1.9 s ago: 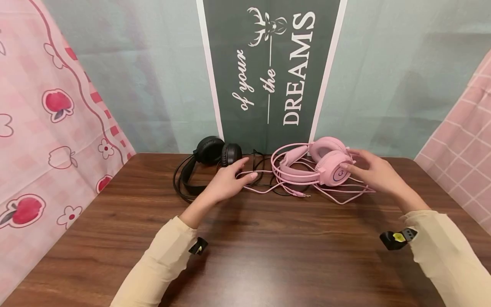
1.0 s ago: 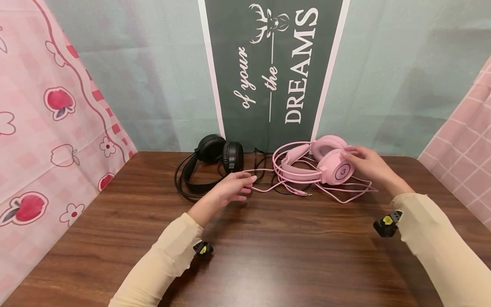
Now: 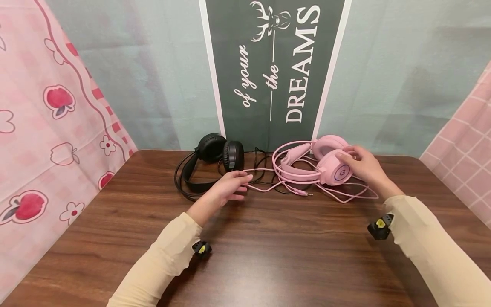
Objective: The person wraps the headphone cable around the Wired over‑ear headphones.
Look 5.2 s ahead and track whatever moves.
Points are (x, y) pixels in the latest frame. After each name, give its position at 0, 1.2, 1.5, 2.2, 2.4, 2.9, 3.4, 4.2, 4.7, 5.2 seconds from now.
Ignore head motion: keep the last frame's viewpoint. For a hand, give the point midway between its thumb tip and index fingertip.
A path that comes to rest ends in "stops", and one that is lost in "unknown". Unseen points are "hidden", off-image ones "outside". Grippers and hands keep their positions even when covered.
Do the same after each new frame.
pink wired over-ear headphones: (315, 165) (311, 167) (309, 168) (301, 171) (302, 171) (302, 170) (297, 174) (289, 183) stops
left hand: (255, 177) (256, 176) (257, 175) (264, 169) (267, 168) (269, 171) (264, 180) (254, 192) (257, 178) (263, 180)
right hand: (348, 152) (343, 159) (342, 161) (334, 166) (337, 165) (338, 166) (334, 171) (326, 181) stops

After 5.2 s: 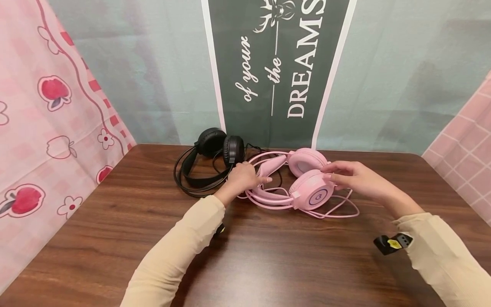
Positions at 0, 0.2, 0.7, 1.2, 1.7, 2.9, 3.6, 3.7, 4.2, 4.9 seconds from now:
pink wired over-ear headphones: (292, 180) (292, 180) (292, 182) (293, 182) (292, 183) (289, 187) stops
left hand: (263, 177) (259, 177) (258, 175) (259, 173) (258, 171) (253, 173) (249, 176) stops

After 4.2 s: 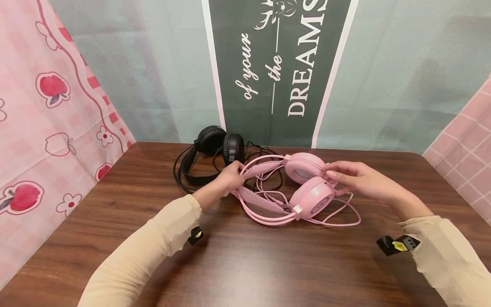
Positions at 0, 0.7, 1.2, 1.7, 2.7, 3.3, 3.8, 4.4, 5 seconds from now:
pink wired over-ear headphones: (288, 188) (289, 189) (288, 189) (287, 190) (289, 168) (284, 145) (284, 163) (286, 183) (287, 187)
left hand: (248, 177) (249, 176) (250, 176) (248, 176) (244, 162) (238, 158) (240, 168) (245, 178) (247, 188)
right hand: (332, 174) (333, 174) (331, 176) (331, 175) (353, 146) (365, 140) (349, 158) (338, 178) (336, 183)

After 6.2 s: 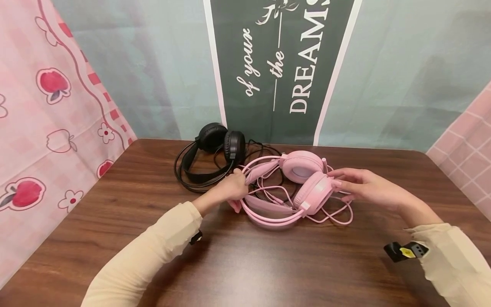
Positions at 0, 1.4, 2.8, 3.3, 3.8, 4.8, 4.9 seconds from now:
pink wired over-ear headphones: (288, 188) (275, 152) (242, 146) (232, 145) stops
left hand: (246, 185) (233, 158) (195, 153) (187, 155) stops
right hand: (336, 183) (356, 168) (334, 212) (374, 200) (377, 195) (346, 223) (348, 221)

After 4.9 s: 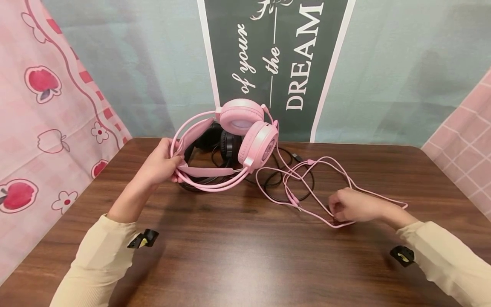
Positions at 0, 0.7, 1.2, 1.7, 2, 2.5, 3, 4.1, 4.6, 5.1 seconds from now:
pink wired over-ear headphones: (230, 143) (224, 135) (246, 141) (260, 145) (261, 150) (267, 162) (265, 168) (259, 178) (258, 181) (269, 186)
left hand: (183, 153) (182, 151) (204, 153) (216, 153) (221, 155) (224, 158) (220, 161) (213, 165) (213, 167) (228, 165)
right hand: (345, 218) (347, 187) (313, 180) (298, 167) (301, 158) (313, 144) (319, 149) (347, 145) (347, 136) (328, 119)

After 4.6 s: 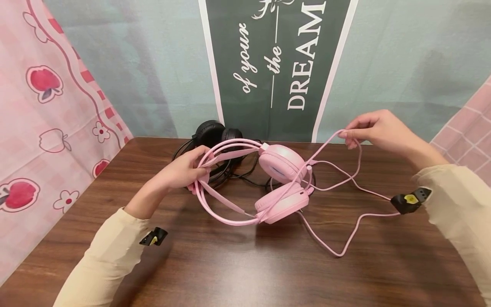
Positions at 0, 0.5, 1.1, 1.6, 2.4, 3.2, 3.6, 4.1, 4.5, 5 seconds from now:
pink wired over-ear headphones: (259, 182) (271, 186) (284, 194) (280, 182) (264, 156) (254, 140) (247, 135) (243, 132) (240, 122) (238, 123)
left hand: (214, 167) (229, 165) (244, 166) (235, 161) (215, 156) (208, 153) (204, 151) stops
right hand: (349, 136) (330, 118) (320, 123) (326, 137) (344, 143) (349, 140) (348, 146) (354, 143) (347, 148) (322, 168)

